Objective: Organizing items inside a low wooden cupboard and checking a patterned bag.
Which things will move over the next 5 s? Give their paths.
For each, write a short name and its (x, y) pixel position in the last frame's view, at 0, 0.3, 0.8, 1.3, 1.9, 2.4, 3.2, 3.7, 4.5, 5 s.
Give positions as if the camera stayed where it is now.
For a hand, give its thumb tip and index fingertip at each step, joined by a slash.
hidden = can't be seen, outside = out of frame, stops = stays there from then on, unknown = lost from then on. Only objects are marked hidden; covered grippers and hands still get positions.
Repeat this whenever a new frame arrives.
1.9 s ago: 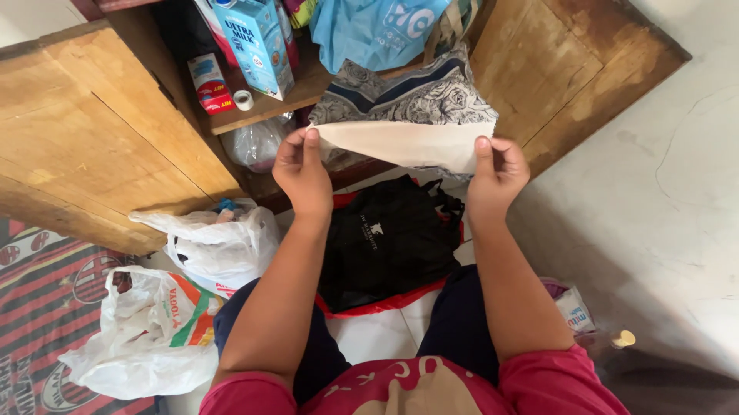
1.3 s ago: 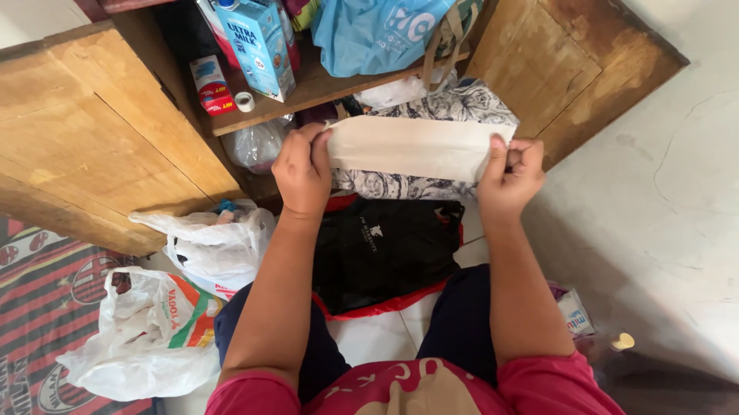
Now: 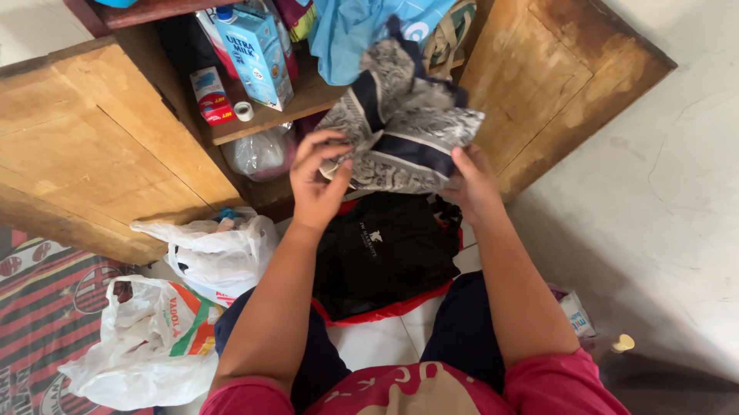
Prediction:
navy and cream floral tote bag: (398, 121) (421, 114) (402, 126) (420, 175) (375, 160) (351, 135) (323, 131) (374, 110) (348, 177) (353, 175)
left hand: (348, 162)/(347, 148) (341, 158)/(341, 158) (364, 181)/(330, 131) (354, 182)/(347, 163) (307, 143)/(302, 129) (280, 135)/(268, 139) (250, 135)/(234, 123) (254, 138)/(229, 127) (299, 137)/(272, 129) (297, 143)/(282, 140)
right hand: (456, 148)/(457, 141) (482, 139)/(475, 143) (471, 163)/(463, 158) (519, 156)/(489, 133) (444, 161)/(437, 153) (466, 158)/(464, 127) (421, 183)/(428, 165) (453, 167)/(458, 168) (418, 187)/(419, 182) (387, 198)/(420, 166)

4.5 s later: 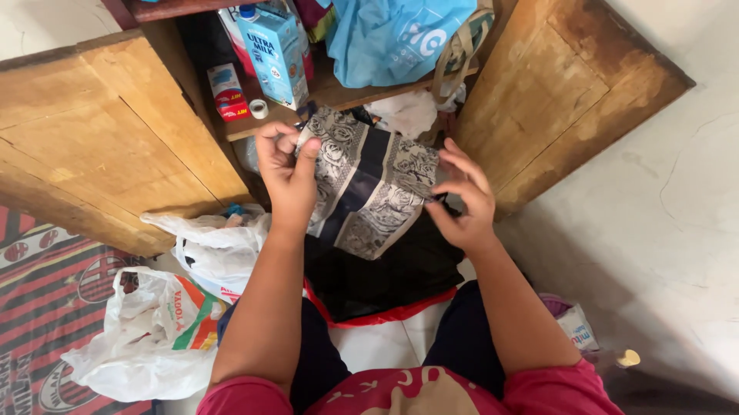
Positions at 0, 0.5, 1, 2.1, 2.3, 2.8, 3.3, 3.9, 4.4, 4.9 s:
navy and cream floral tote bag: (364, 182) (368, 180) (347, 194) (345, 140) (342, 140) (352, 139) (381, 130) (374, 128) (377, 131) (395, 141)
left hand: (317, 140)/(291, 131) (315, 146)/(301, 142) (262, 139)/(256, 133) (286, 139)/(295, 135) (285, 141)/(292, 135) (287, 142)/(292, 130) (297, 141)/(312, 138) (283, 136)/(290, 150) (282, 130)/(290, 147) (300, 134)/(292, 145)
right hand: (432, 194)/(434, 190) (399, 204)/(434, 174) (395, 199)/(433, 153) (423, 188)/(421, 166) (423, 179)/(424, 169) (434, 175)/(434, 167) (430, 176)/(458, 154) (432, 180)/(468, 142) (445, 172)/(469, 154) (469, 171)/(475, 158)

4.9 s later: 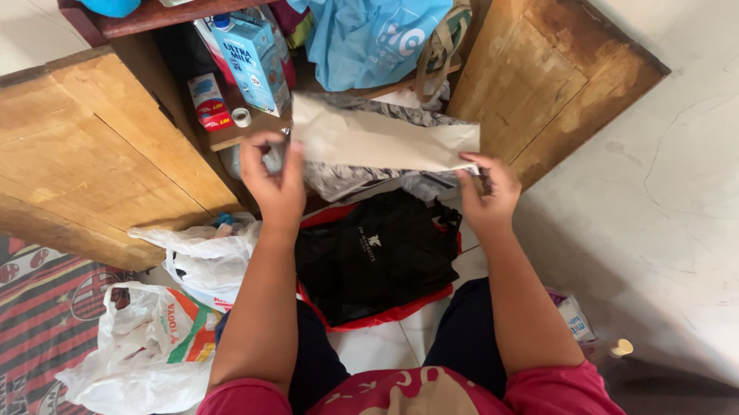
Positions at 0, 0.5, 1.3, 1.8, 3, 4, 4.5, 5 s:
navy and cream floral tote bag: (383, 143) (408, 160) (426, 157) (398, 151) (393, 190) (407, 189) (392, 209) (402, 206)
left hand: (287, 138)/(280, 149) (368, 210)/(384, 166) (360, 183)/(351, 146) (320, 150)/(315, 134) (325, 158)/(321, 158) (366, 208)/(372, 175) (374, 217)/(372, 171) (394, 219)/(376, 173)
right hand: (458, 171)/(463, 157) (478, 174)/(479, 159) (504, 170)/(507, 167) (484, 183)/(484, 162) (478, 170)/(477, 168) (480, 181)/(502, 137) (473, 185)/(480, 184) (439, 205)/(470, 160)

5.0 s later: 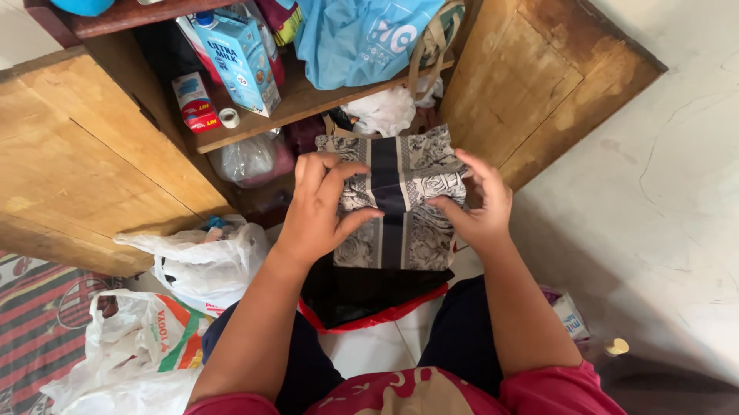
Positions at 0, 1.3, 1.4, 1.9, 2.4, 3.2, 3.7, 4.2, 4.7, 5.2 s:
navy and cream floral tote bag: (390, 202) (384, 214) (383, 215) (390, 192) (391, 199) (394, 206) (404, 192) (415, 189) (389, 186) (374, 178)
left hand: (382, 216)/(361, 169) (367, 206)/(376, 196) (369, 209)/(376, 203) (349, 186)/(337, 172) (348, 200)/(343, 186) (371, 198)/(356, 174) (359, 199)/(350, 174) (365, 209)/(363, 171) (362, 200)/(342, 157) (337, 202)/(331, 178)
right hand: (428, 199)/(458, 152) (427, 207)/(430, 202) (428, 205)/(431, 200) (462, 189)/(465, 189) (434, 227)/(453, 184) (398, 217)/(439, 158) (421, 201)/(421, 171) (413, 212)/(410, 189) (425, 210)/(441, 162) (474, 158)/(462, 150)

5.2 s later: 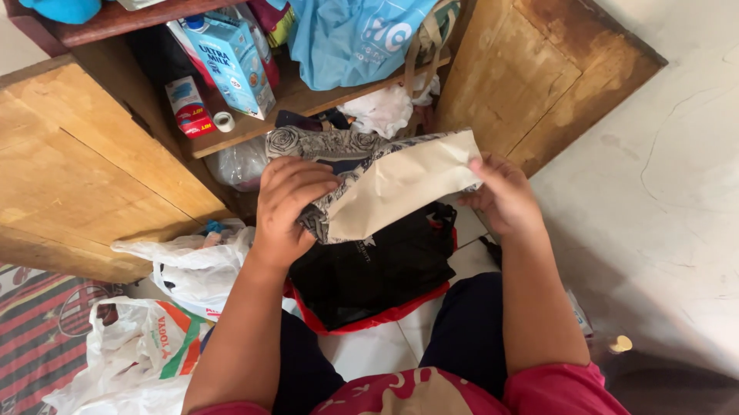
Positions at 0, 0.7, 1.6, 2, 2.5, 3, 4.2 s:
navy and cream floral tote bag: (375, 182) (372, 164) (375, 163) (374, 165) (363, 180) (367, 200) (376, 233)
left hand: (338, 207)/(331, 183) (287, 197)/(245, 171) (287, 189)/(283, 179) (278, 189)/(272, 183) (266, 201)/(260, 187) (283, 198)/(282, 187) (323, 181)/(288, 172)
right hand: (475, 161)/(464, 153) (455, 170)/(468, 156) (460, 186)/(489, 145) (470, 178)/(497, 149) (451, 196)/(466, 178) (453, 229)/(429, 199) (456, 221)/(452, 210)

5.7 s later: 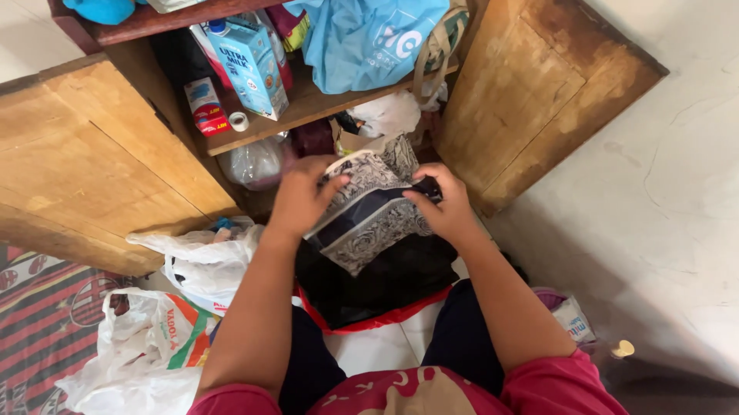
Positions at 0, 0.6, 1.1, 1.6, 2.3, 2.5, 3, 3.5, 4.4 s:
navy and cream floral tote bag: (367, 207) (377, 217) (382, 213) (379, 215) (379, 219) (379, 217) (371, 211) (375, 210) (376, 234)
left hand: (352, 187)/(340, 159) (370, 201)/(356, 184) (383, 213)/(376, 188) (367, 193)/(365, 184) (386, 205)/(383, 188) (386, 203)/(382, 189) (360, 177)/(354, 174) (371, 189)/(367, 169) (390, 196)/(390, 163)
right hand: (406, 193)/(420, 175) (403, 211)/(408, 184) (408, 201)/(412, 191) (420, 197)/(429, 186) (404, 192)/(417, 186) (402, 191)/(415, 184) (399, 217)/(413, 181) (402, 214)/(407, 182) (395, 198)/(403, 183)

